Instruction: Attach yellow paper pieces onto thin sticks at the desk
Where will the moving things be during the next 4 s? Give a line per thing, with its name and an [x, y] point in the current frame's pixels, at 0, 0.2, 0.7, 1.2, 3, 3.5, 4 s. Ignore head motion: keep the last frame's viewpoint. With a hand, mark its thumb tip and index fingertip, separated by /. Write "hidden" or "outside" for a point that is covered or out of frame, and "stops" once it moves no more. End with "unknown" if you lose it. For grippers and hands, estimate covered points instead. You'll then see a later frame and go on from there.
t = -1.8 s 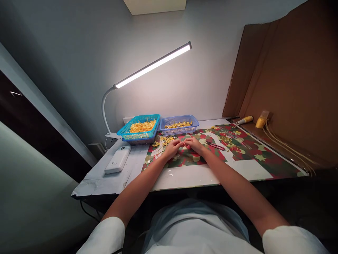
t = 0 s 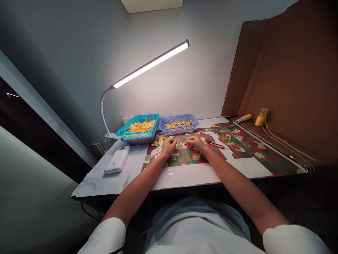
red and black thread snips: [214, 145] [214, 145] [214, 145] [214, 145] [212, 143] [191, 142] [187, 145]
left hand: [176, 141]/[173, 146] [175, 141]/[173, 146] [175, 142]/[172, 146] [178, 141]/[179, 143] [182, 140]/[182, 145] [180, 138]/[181, 144] [178, 137]/[180, 143]
right hand: [188, 142]/[191, 145] [188, 142]/[191, 144] [187, 143]/[191, 145] [187, 143]/[187, 145] [209, 144]/[212, 145] [190, 141]/[189, 144] [186, 143]/[184, 146]

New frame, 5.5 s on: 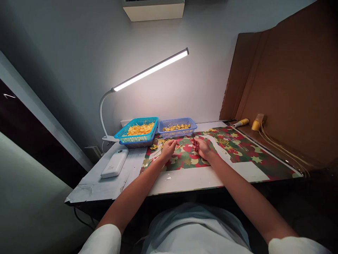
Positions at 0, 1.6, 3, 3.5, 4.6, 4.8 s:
red and black thread snips: [194, 143] [203, 139] [213, 145] stops
thin stick with yellow paper: [177, 143] [160, 134] hidden hidden hidden hidden
left hand: [177, 141]/[178, 146] [160, 130]/[158, 137] [177, 148]/[175, 143] [162, 149]/[162, 148] [159, 151]/[160, 148] [159, 147]/[158, 145]
right hand: [192, 138]/[192, 142] [200, 140]/[198, 139] unknown

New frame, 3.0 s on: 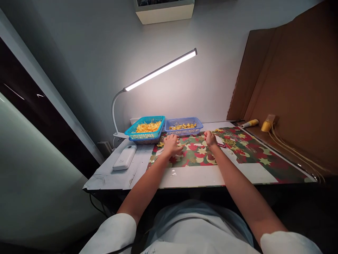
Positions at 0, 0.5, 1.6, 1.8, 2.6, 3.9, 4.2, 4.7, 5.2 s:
small bunch of thin sticks: [172, 151] [172, 151] [172, 151] [172, 151] [174, 149] [171, 136] [165, 131] [164, 130] [167, 131]
left hand: [183, 147]/[180, 141] [168, 147]/[168, 146] [165, 149]/[166, 146] [165, 145]/[164, 142] [174, 152]/[171, 148] [174, 132]/[169, 138] [168, 128]/[168, 136] [169, 128]/[167, 135] [170, 130]/[167, 138]

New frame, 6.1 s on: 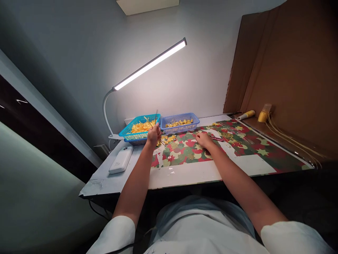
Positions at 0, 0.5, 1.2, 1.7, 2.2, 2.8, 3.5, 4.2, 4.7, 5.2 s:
small bunch of thin sticks: [155, 126] [164, 130] [171, 148] [171, 147] [171, 147] [171, 147] [171, 147] hidden hidden hidden
folded yellow paper piece: hidden hidden hidden hidden hidden hidden [159, 144] [181, 130] [182, 134] [183, 134]
left hand: [160, 120]/[156, 131] [170, 126]/[166, 136] [177, 146]/[170, 145] [166, 138]/[164, 136] [167, 137]/[166, 137] [160, 146]/[161, 145] [158, 144]/[159, 146] [181, 130]/[180, 130] [180, 134]/[178, 132] [181, 136]/[180, 132]
right hand: [198, 137]/[196, 139] [197, 138]/[196, 140] [197, 137]/[196, 139] [197, 138]/[196, 140] [196, 138]/[196, 140] [197, 138]/[196, 140] [198, 136]/[195, 139] [191, 130]/[192, 132] [184, 137]/[186, 137] [184, 138]/[186, 139]

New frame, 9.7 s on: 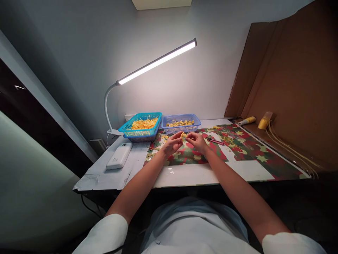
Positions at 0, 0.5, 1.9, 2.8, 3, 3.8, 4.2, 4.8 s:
folded yellow paper piece: [184, 136] [184, 136] [186, 139] [185, 141] [185, 141] [186, 145] stops
left hand: [182, 139]/[182, 132] [182, 140]/[182, 131] [184, 142]/[184, 135] [187, 144]/[187, 136] [187, 145]/[188, 136] [187, 147]/[187, 141] [188, 147]/[186, 141] [186, 148]/[186, 147]
right hand: [185, 138]/[187, 140] [185, 138]/[188, 140] [184, 140]/[185, 141] [186, 139]/[185, 141] [186, 137]/[186, 141] [198, 128]/[199, 130] [189, 144]/[188, 144] [189, 146]/[189, 147]

